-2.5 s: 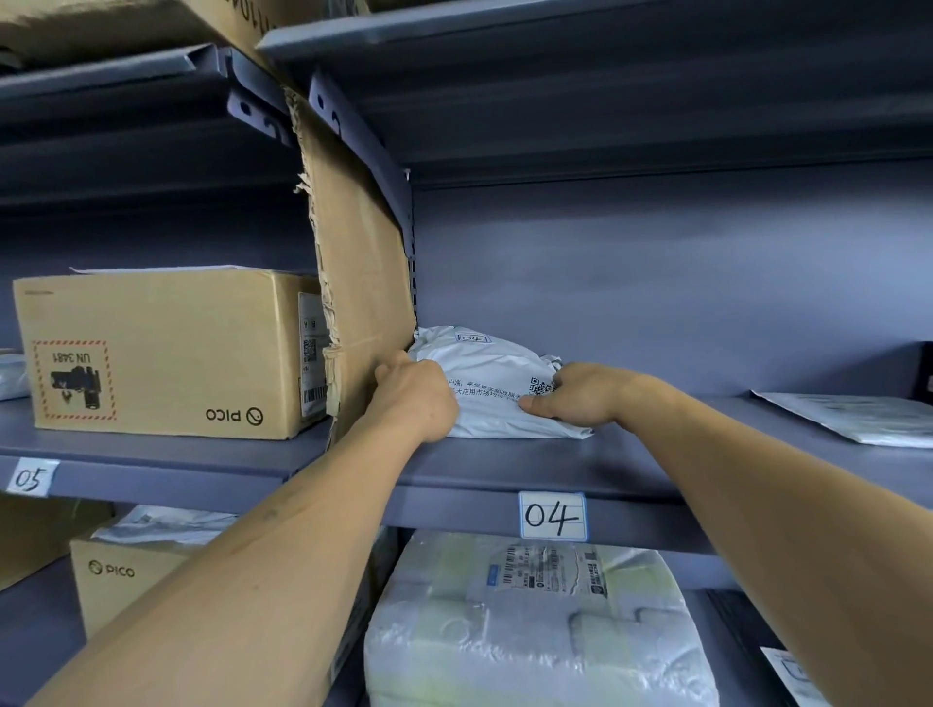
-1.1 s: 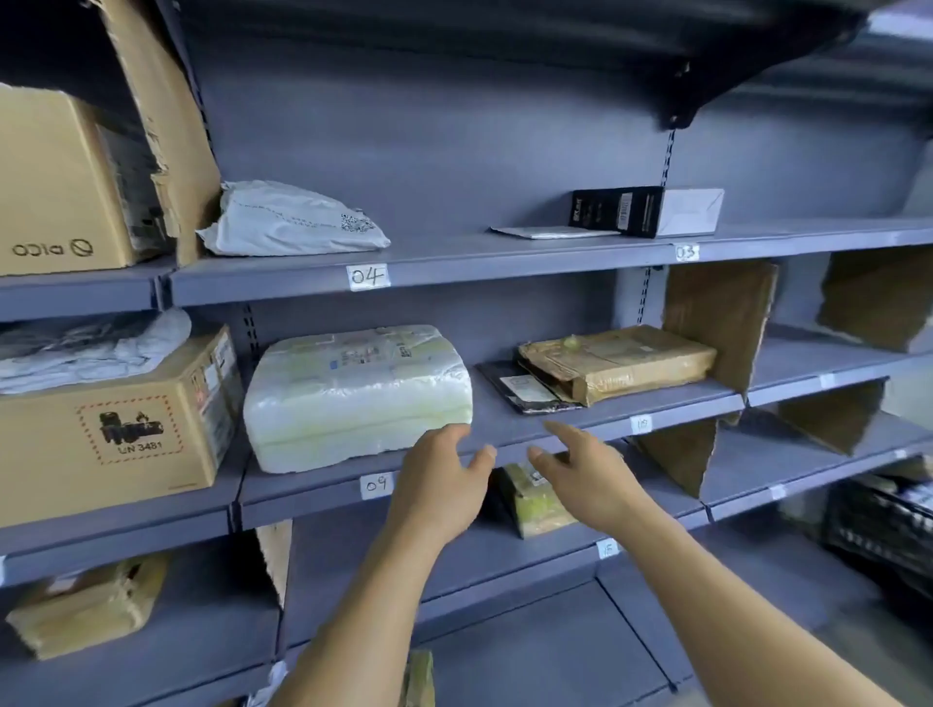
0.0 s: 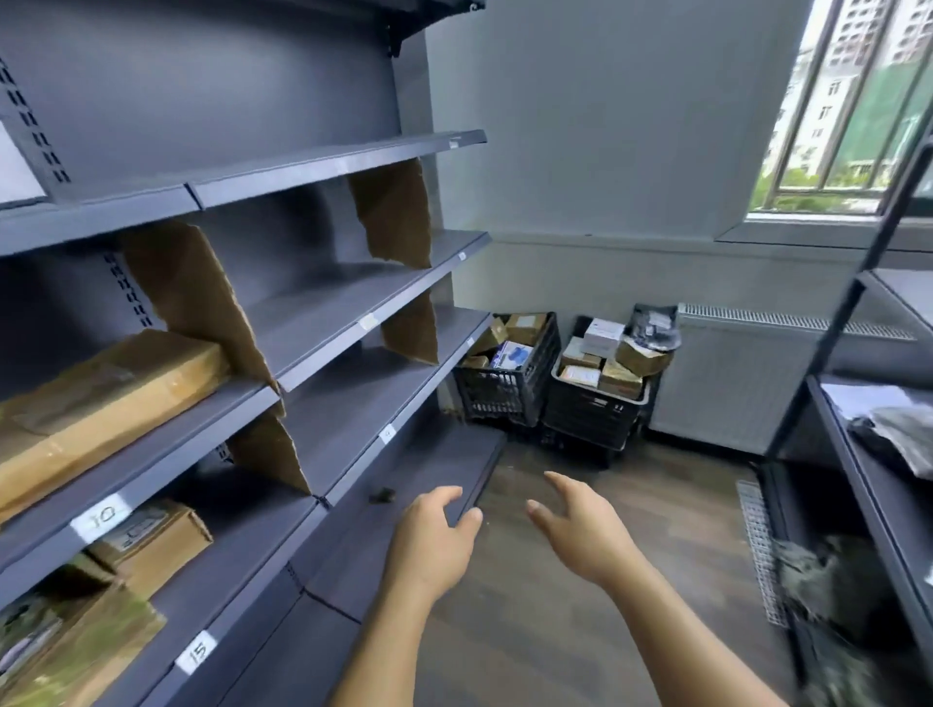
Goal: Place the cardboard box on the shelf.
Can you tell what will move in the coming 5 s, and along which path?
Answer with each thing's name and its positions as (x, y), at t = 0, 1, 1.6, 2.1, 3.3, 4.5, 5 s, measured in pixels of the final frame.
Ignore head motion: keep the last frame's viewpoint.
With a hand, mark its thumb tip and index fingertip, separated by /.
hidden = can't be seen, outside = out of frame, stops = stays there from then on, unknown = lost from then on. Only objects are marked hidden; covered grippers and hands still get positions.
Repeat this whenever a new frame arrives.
small white box with colored dots: (604, 337) (604, 337) (604, 337) (604, 337) (603, 332) (598, 220) (604, 202)
left hand: (472, 505)/(457, 481) (550, 371)/(546, 362) (594, 323)/(587, 320) (592, 304)/(588, 302) (593, 332)/(589, 333) (586, 231)/(582, 226) (585, 224)/(581, 213)
right hand: (528, 499)/(547, 467) (575, 382)/(590, 373) (616, 337)/(621, 339) (614, 316)/(621, 317) (613, 334)/(614, 336) (618, 231)/(616, 218) (629, 200)/(623, 208)

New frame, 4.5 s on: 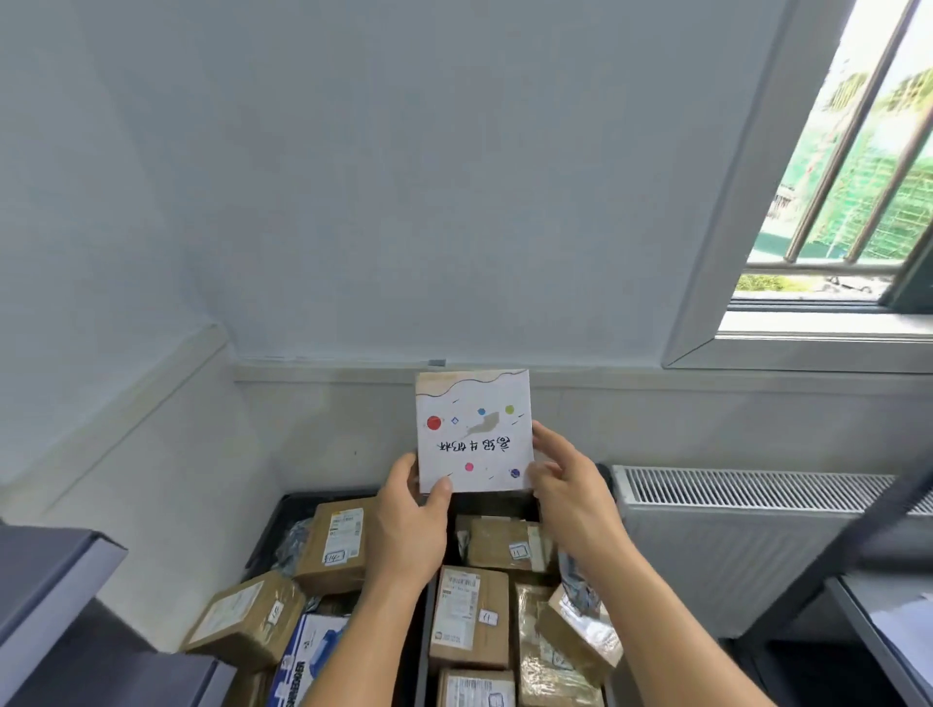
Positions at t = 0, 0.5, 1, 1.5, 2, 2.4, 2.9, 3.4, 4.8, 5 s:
small white box with colored dots: (474, 431) (493, 418) (590, 476) (586, 558) outside hidden hidden hidden hidden hidden
left hand: (445, 476)/(432, 450) (442, 485)/(422, 456) (496, 488)/(505, 473) (494, 628)/(498, 570) outside unknown
right hand: (538, 470)/(521, 421) (576, 419)/(556, 438) (665, 479)/(630, 440) (658, 555)/(639, 541) outside outside unknown

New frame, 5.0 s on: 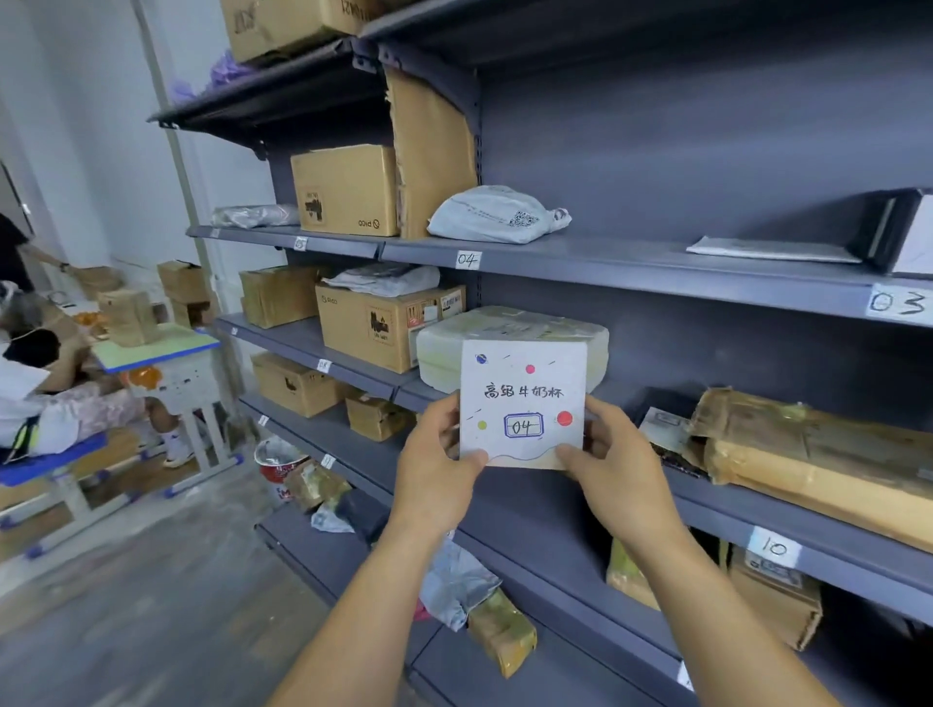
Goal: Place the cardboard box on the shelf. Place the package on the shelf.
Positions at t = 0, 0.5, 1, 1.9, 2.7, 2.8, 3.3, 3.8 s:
small white box with colored dots: (522, 404) (466, 354) (426, 295) (571, 179) (578, 203) (578, 202) (559, 200) (559, 200)
left hand: (478, 458)/(474, 398) (434, 398)/(433, 348) (407, 334)/(398, 286) (536, 203)/(536, 191) (544, 215)/(543, 209) (543, 215)/(542, 212) (526, 214)/(529, 213) (481, 276)/(487, 275)
right hand: (565, 452)/(568, 396) (500, 401)/(505, 357) (449, 347)/(467, 301) (605, 205)/(617, 183) (611, 229)/(610, 230) (605, 230)/(611, 228) (571, 227)/(583, 243) (520, 284)/(543, 292)

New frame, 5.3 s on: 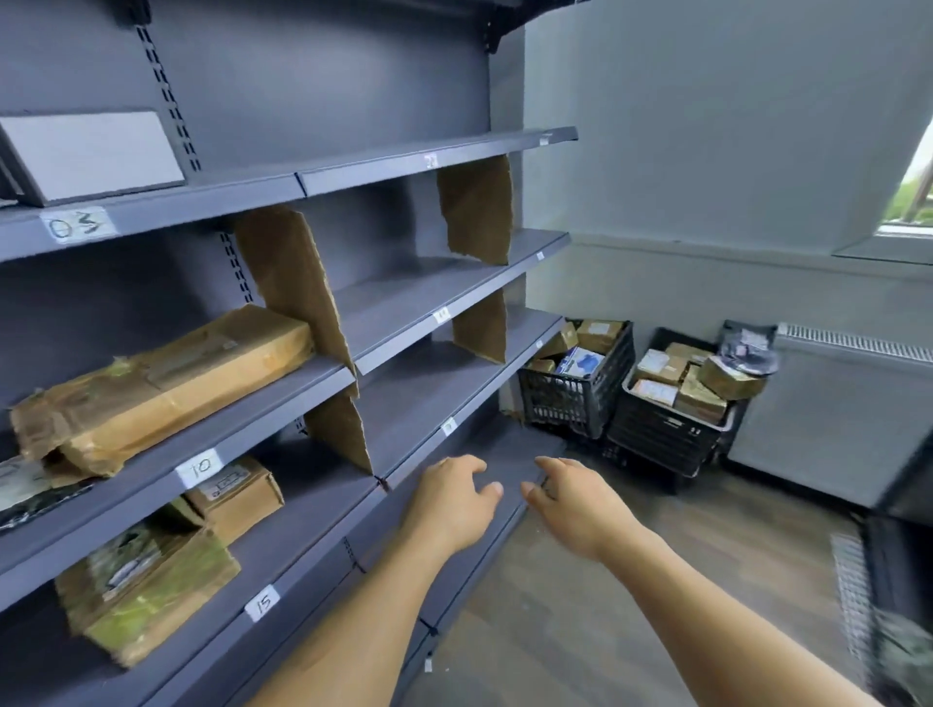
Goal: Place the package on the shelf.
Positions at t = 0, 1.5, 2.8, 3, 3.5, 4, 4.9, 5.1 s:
dark gray plastic mailer bag: (748, 348) (748, 348) (750, 337) (745, 350) (739, 359) (734, 324) (712, 237) (708, 234)
left hand: (496, 479)/(480, 456) (723, 327)/(714, 325) (734, 321)/(728, 324) (733, 329)/(722, 331) (733, 336)/(729, 333) (723, 311)/(723, 307) (703, 239)/(699, 234) (703, 236)/(696, 233)
right hand: (525, 483)/(543, 476) (749, 339)/(758, 346) (761, 347)/(768, 355) (760, 352)/(767, 359) (759, 356)/(763, 360) (766, 322)/(764, 319) (743, 241)/(759, 242) (743, 246)/(751, 242)

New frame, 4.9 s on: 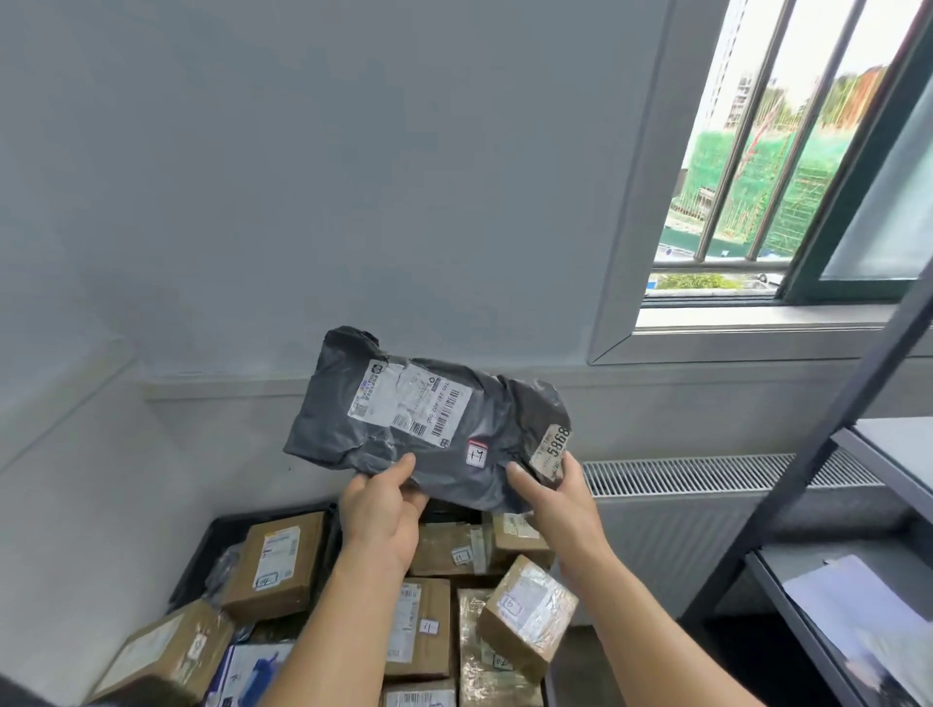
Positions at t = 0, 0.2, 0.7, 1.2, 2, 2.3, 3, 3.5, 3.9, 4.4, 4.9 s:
dark gray plastic mailer bag: (432, 423) (422, 421) (422, 416) (349, 583) hidden hidden hidden hidden hidden hidden hidden
left hand: (417, 463)/(405, 444) (415, 465)/(397, 446) (411, 472)/(387, 457) (340, 674)/(288, 667) unknown
right hand: (507, 466)/(534, 448) (510, 474)/(519, 453) (537, 440)/(534, 416) (484, 515)/(473, 491) unknown

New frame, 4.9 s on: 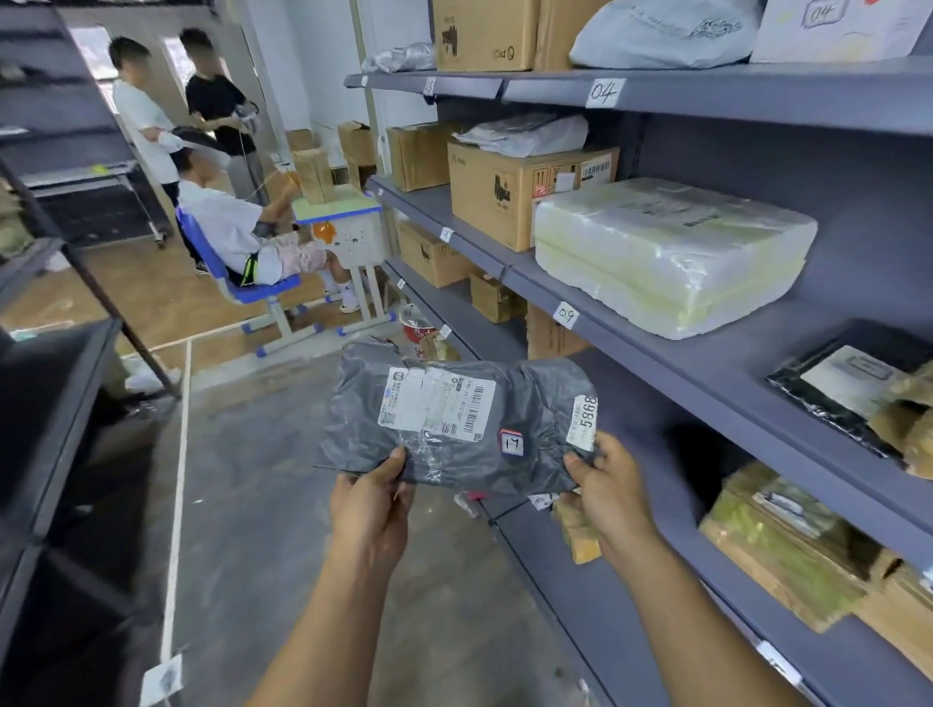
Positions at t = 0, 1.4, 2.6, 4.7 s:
dark gray plastic mailer bag: (461, 418) (442, 310) (484, 331) (533, 311)
left hand: (408, 456)/(390, 447) (411, 316)/(409, 311) (471, 334)/(470, 329) (513, 321)/(508, 313)
right hand: (568, 458)/(566, 436) (485, 345)/(483, 335) (486, 359)/(483, 347) (533, 343)/(535, 335)

